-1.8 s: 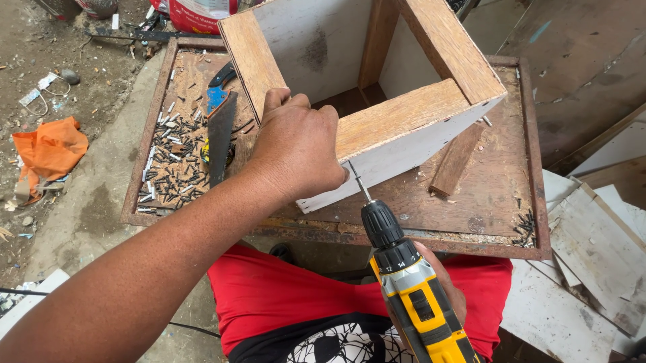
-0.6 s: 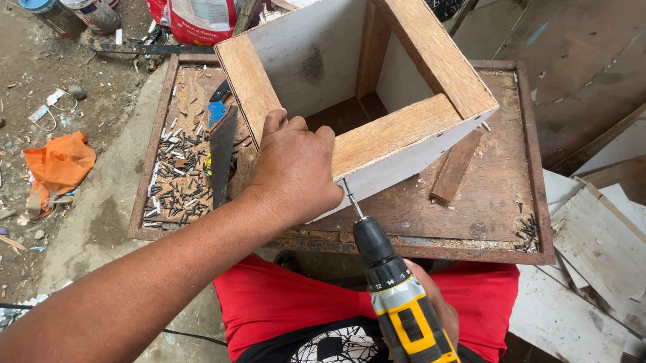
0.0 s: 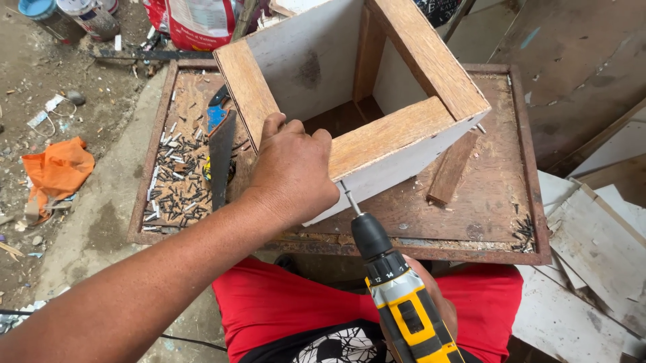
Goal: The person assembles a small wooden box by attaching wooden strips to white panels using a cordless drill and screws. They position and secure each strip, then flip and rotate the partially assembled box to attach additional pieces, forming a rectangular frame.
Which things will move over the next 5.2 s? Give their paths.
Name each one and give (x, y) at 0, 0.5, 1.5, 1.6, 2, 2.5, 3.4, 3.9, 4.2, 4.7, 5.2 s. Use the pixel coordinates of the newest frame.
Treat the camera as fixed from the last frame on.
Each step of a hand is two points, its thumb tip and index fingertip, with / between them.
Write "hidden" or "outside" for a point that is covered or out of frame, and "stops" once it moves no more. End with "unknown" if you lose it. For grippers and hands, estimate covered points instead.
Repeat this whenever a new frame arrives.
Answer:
wooden box with white panels: (349, 103) (349, 103) (351, 99) (351, 100) (351, 102) (351, 99) (351, 110) (357, 114) (357, 111) (351, 108) (349, 104)
yellow and black cordless drill: (402, 298) (400, 297) (401, 297) (401, 297) (398, 295) (406, 286) (458, 308) (461, 300) (455, 305) (448, 296) (449, 295)
left hand: (316, 179)/(316, 163) (314, 181)/(315, 165) (320, 183)/(319, 164) (320, 183)/(318, 166) (326, 183)/(320, 166) (324, 181)/(321, 162) (352, 187)/(320, 161) (361, 177)/(354, 121) (373, 184)/(363, 123) (372, 145)/(340, 145) (372, 148)/(343, 145)
right hand: (411, 270)/(382, 268) (416, 274)/(402, 260) (386, 311)/(395, 256) (389, 305)/(404, 254) (385, 297)/(403, 254) (414, 280)/(407, 247) (455, 325)/(468, 266) (469, 309)/(475, 283) (445, 323)/(472, 285) (435, 327)/(467, 278) (440, 322)/(468, 279)

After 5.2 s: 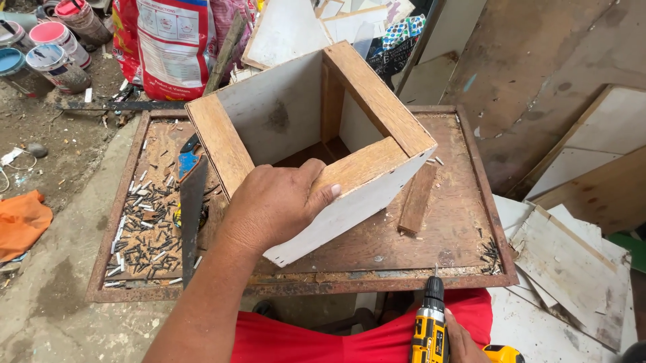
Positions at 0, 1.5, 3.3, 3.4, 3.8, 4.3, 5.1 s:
wooden box with white panels: (311, 149) (311, 149) hidden hidden (359, 102) (371, 84) (327, 87)
yellow and black cordless drill: (431, 329) (431, 330) (436, 338) (435, 338) (433, 338) (436, 341) (438, 344)
right hand: (425, 359)/(447, 309) (425, 357)/(448, 310) (441, 347)/(450, 310) (441, 349)/(450, 311) (437, 352)/(449, 310) (442, 349)/(450, 311) (446, 343)/(452, 316)

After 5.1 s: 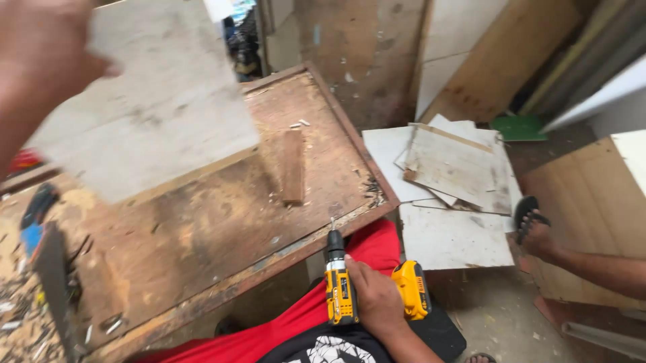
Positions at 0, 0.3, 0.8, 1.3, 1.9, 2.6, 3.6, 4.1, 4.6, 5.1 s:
wooden box with white panels: (146, 96) (118, 146) (115, 178) (127, 188) stops
yellow and black cordless drill: (345, 288) (345, 286) (352, 262) (325, 206) (331, 211) stops
short brown wooden strip: (293, 167) (293, 167) (293, 167) (293, 167) (234, 147) (125, 109) (190, 168) (191, 181) (195, 199) (203, 190)
left hand: (119, 76)/(92, 30) (128, 171)/(78, 179) (176, 233)/(164, 220) outside (98, 356)/(40, 344) (48, 206)/(11, 151) (108, 194)/(133, 177) (108, 206)/(135, 197) (129, 205)/(150, 218) (168, 239)/(132, 210)
right hand: (357, 283)/(350, 258) (359, 281)/(350, 255) (365, 267)/(354, 231) (337, 214)/(328, 180) (296, 129)/(301, 129) (97, 128)/(117, 148) (173, 164)/(158, 153) (151, 171)/(146, 171) (196, 233)/(159, 180) (195, 236)/(183, 189)

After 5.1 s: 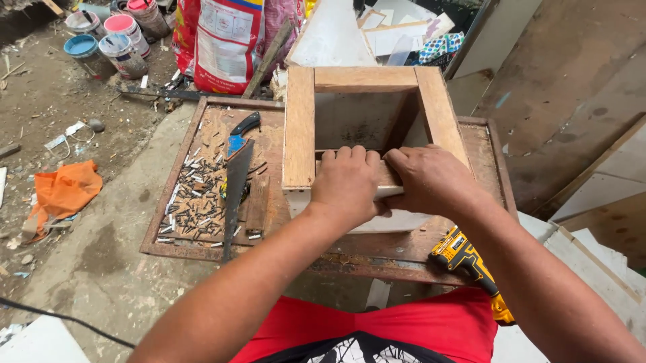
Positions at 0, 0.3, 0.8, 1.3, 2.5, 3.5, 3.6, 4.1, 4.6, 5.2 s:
yellow and black cordless drill: (459, 257) (459, 257) (459, 257) (459, 257) (459, 257) (459, 257) (459, 257) (459, 257) (461, 248) (480, 342)
short brown wooden strip: (386, 175) (387, 172) (389, 174) (405, 173) (416, 170) (386, 243) (386, 245) (360, 248) stops
small dark screw: hidden hidden hidden hidden hidden (457, 257) (448, 262) (414, 279) (383, 258) (414, 238)
left hand: (372, 199)/(366, 164) (366, 187)/(367, 168) (371, 176)/(371, 169) (386, 171)/(386, 168) (405, 202)/(373, 182) (380, 264)/(369, 234) (378, 262)/(369, 231) (414, 278)/(420, 271) (377, 255)/(383, 254) (404, 231)/(411, 238)
right hand: (382, 207)/(395, 168) (387, 206)/(401, 171) (393, 214)/(393, 163) (401, 208)/(419, 171) (525, 241)/(515, 238) (462, 255)/(461, 251) (451, 261)/(449, 258) (415, 277)/(412, 273) (454, 274)/(484, 241) (440, 349)/(447, 340)

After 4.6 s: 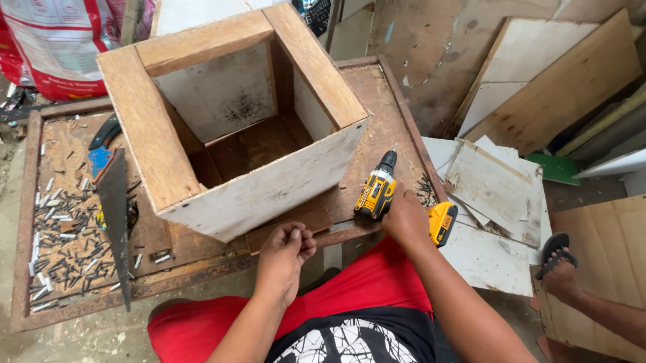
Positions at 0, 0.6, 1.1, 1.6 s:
yellow and black cordless drill: (382, 194) (408, 283) (402, 287) (398, 288)
small dark screw: (306, 233) (323, 205) (317, 211) (319, 211)
left hand: (299, 232)/(304, 229) (311, 202)/(320, 207) stops
right hand: (382, 221)/(400, 180) (375, 304)/(380, 293) unknown

